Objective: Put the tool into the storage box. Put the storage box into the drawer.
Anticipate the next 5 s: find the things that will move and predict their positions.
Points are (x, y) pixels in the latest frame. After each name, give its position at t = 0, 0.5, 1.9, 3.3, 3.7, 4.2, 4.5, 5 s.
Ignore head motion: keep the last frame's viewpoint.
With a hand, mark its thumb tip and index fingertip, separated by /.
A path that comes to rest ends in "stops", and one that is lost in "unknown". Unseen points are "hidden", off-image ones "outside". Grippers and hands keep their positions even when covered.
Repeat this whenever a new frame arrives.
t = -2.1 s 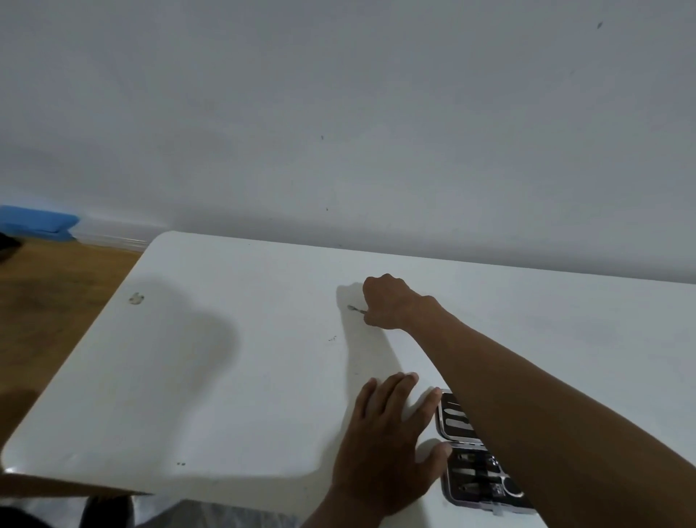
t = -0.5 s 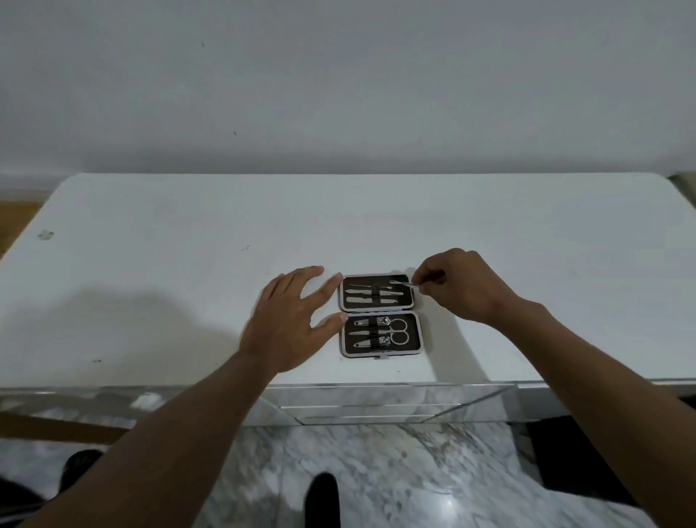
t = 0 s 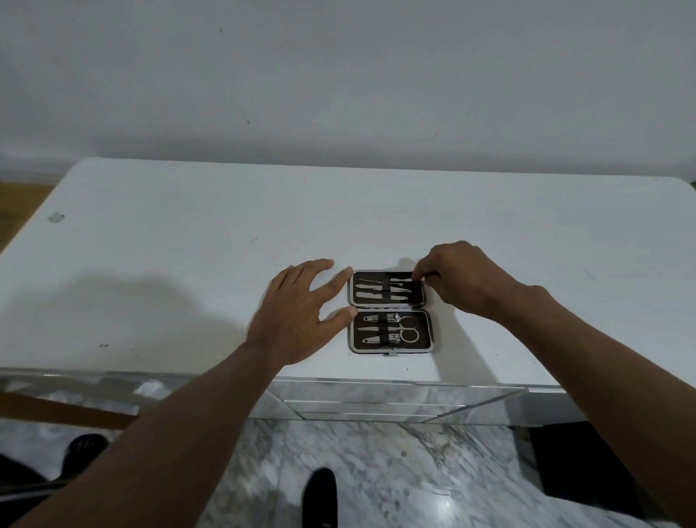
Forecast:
thin metal manicure tool: (408, 280) (391, 278) (375, 278) (373, 260) (374, 259) hidden hidden hidden
brown checkered manicure case: (390, 311) (390, 311) (390, 311) (383, 292) (384, 291) (383, 307) stops
left hand: (349, 305)/(345, 268) (349, 304)/(345, 267) (349, 304)/(345, 268) (341, 291)/(353, 289) (346, 292)/(349, 267) (353, 291)/(353, 297) (350, 319)/(345, 296) (355, 321)/(349, 303)
right hand: (433, 273)/(413, 274) (419, 276)/(394, 275) (404, 270)/(392, 273) (430, 300)/(417, 298) (419, 280)/(424, 258) (421, 289)/(417, 287) (414, 319)/(416, 302) (417, 317)/(410, 304)

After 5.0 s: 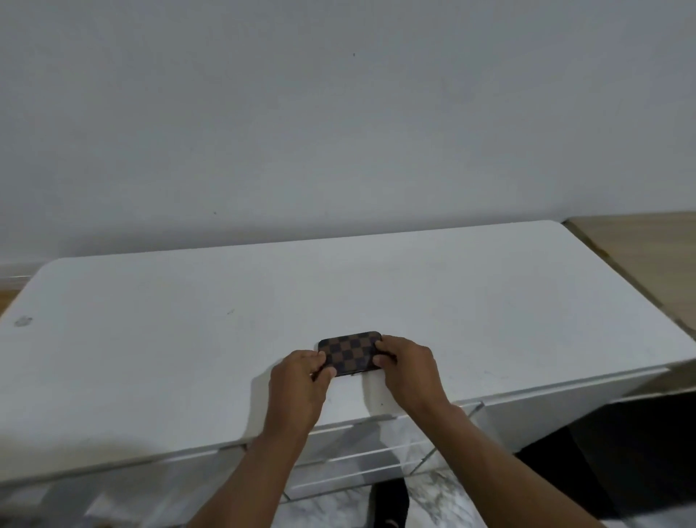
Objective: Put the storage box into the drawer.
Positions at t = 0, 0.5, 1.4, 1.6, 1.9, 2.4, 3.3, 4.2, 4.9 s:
brown checkered manicure case: (350, 353) (354, 356) (354, 356) (354, 356) (354, 356) (354, 356) (354, 356) (347, 356) (374, 449)
white drawer: (359, 440) (359, 440) (368, 441) (371, 450) (376, 469) outside outside stops
left hand: (331, 368)/(323, 354) (324, 411)/(328, 386) (343, 499)/(329, 437) (337, 494)/(332, 428) (355, 520)/(328, 452) outside outside/(303, 478) (313, 401)/(297, 374) (316, 403)/(298, 366)
right hand: (382, 355)/(374, 345) (389, 408)/(384, 383) (390, 461)/(385, 426) (382, 467)/(388, 427) (395, 497)/(400, 445) outside (402, 513)/(409, 480) (346, 377)/(354, 340) (375, 483)/(374, 427)

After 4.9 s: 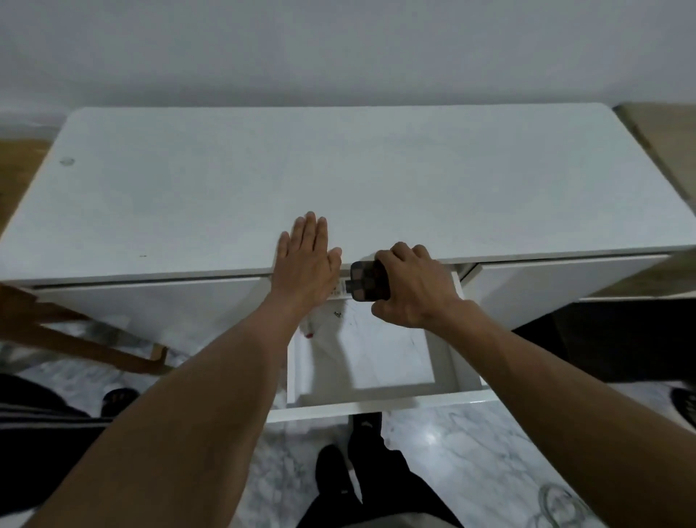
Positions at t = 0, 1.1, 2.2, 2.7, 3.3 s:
brown checkered manicure case: (381, 281) (367, 318) (384, 343) stops
white drawer: (381, 365) (381, 365) (389, 366) (389, 363) (379, 306)
left hand: (333, 247)/(318, 217) (331, 248)/(318, 222) (356, 451)/(343, 405) (349, 454)/(337, 400) (341, 361)/(329, 305)
right hand: (379, 304)/(382, 267) (372, 335)/(368, 303) (421, 409)/(427, 381) (424, 436)/(435, 385) (407, 347)/(423, 297)

